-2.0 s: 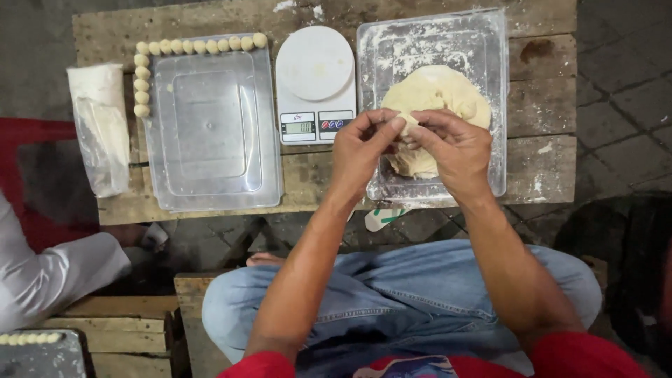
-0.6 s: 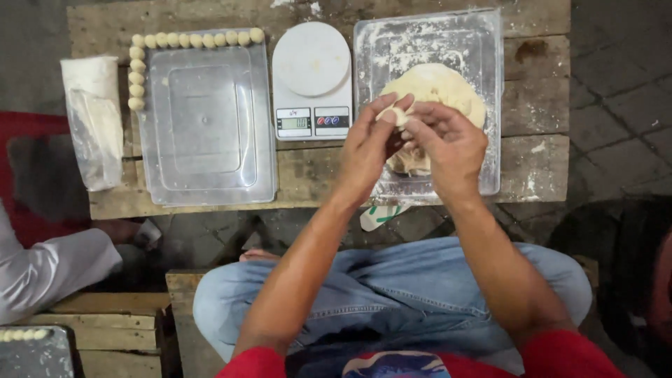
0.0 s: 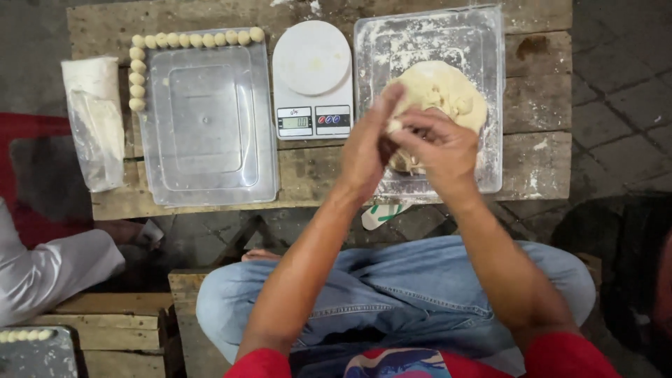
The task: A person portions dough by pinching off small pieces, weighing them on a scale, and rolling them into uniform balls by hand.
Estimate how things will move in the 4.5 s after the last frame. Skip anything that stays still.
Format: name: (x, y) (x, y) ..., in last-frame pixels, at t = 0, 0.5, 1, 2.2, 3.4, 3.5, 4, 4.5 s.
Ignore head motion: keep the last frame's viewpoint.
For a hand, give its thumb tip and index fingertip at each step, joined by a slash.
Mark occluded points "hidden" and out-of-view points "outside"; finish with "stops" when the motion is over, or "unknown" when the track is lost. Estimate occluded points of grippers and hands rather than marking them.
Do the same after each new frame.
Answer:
small dough ball: (395, 127) hidden hidden hidden hidden (375, 135) (192, 136) (134, 113)
left hand: (382, 102)/(392, 76) (376, 120)/(398, 103) (373, 125)/(411, 105) (376, 127)/(415, 111) (402, 137)/(404, 135) (393, 133)/(390, 123) (211, 138)/(207, 128) (145, 117)/(124, 102)
right hand: (400, 132)/(409, 115) (388, 159)/(383, 105) (380, 175)/(392, 106) (386, 175)/(378, 124) (404, 149)/(418, 74) (431, 118)/(435, 65) (460, 169)/(469, 139) (451, 155)/(460, 129)

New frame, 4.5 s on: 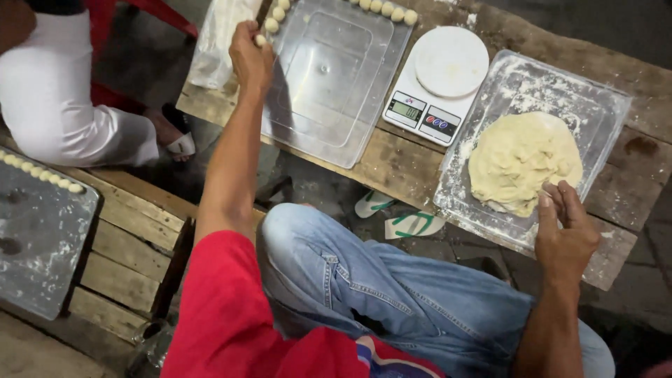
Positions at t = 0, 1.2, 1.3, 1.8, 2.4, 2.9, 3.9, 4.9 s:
small dough piece: hidden hidden hidden hidden hidden hidden (546, 191) (569, 190)
left hand: (264, 49)/(256, 27) (271, 46)/(259, 23) (270, 47)/(257, 23) (357, 82)/(357, 50) (493, 199)/(515, 182) (502, 194)/(541, 183) (533, 182)/(543, 178) (530, 198)/(544, 164)
right hand: (544, 204)/(563, 185) (542, 201)/(560, 184) (546, 201)/(562, 185) (534, 202)/(550, 189) (516, 198)/(550, 178) (537, 190)/(551, 181) (532, 193)/(544, 184) (573, 194)/(578, 188)

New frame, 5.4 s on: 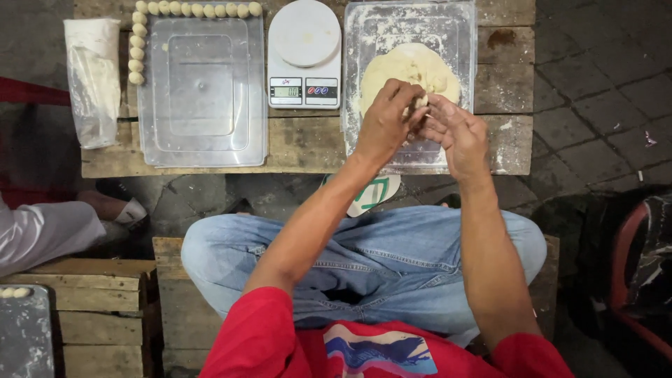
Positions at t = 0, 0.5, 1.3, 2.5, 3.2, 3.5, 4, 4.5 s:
small dough piece: (421, 101) (372, 72) (309, 33) stops
left hand: (428, 108)/(423, 92) (372, 81)/(364, 67) (303, 41)/(303, 38) (399, 132)/(402, 121) (419, 128)/(417, 113) (433, 127)/(427, 103) (420, 118)/(423, 109) (346, 59)/(344, 54)
right hand: (450, 108)/(433, 97) (449, 105)/(458, 89) (447, 103)/(448, 95) (431, 130)/(435, 123) (441, 111)/(448, 106) (443, 112)/(445, 107) (430, 123)/(428, 111) (433, 114)/(429, 105)

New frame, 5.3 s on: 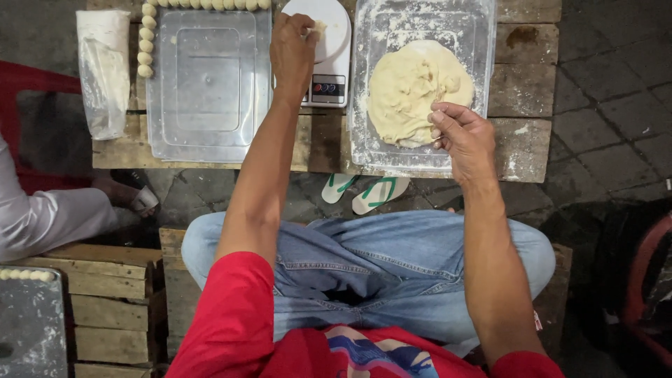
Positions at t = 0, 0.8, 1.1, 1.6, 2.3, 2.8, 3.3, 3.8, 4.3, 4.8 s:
small dough piece: (317, 29) (365, 49) (399, 94) (394, 89) (410, 81) (410, 84) (416, 79) hidden hidden hidden
left hand: (312, 36)/(311, 26) (362, 57)/(364, 44) (402, 106)/(403, 89) (391, 93)/(386, 85) (409, 92)/(404, 78) (406, 93)/(400, 72) (404, 74)/(405, 64) (387, 75)/(403, 72) (397, 98)/(411, 118) (371, 63)/(419, 43)
right hand: (436, 116)/(437, 107) (425, 115)/(435, 90) (413, 103)/(419, 86) (398, 97)/(398, 81) (418, 92)/(425, 78) (425, 89)/(422, 88) (428, 90)/(429, 84) (382, 101)/(391, 78) (403, 118)/(408, 59) (375, 135)/(382, 81)

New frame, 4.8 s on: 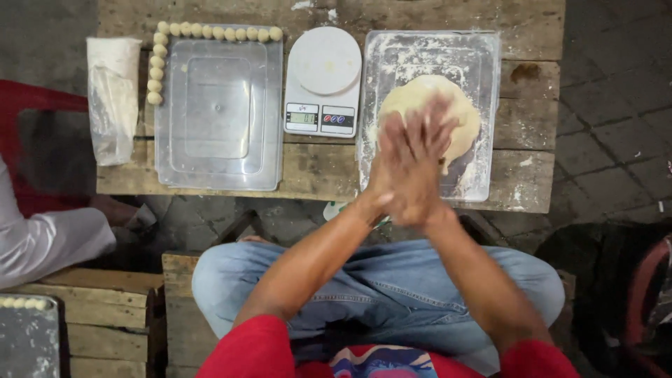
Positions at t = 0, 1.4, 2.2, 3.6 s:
left hand: (388, 104)/(435, 84) (390, 125)/(430, 123) (387, 168)/(415, 110) (391, 246)/(430, 191)
right hand: (391, 176)/(400, 124) (394, 171)/(400, 116) (372, 177)/(379, 97) (374, 337)/(365, 283)

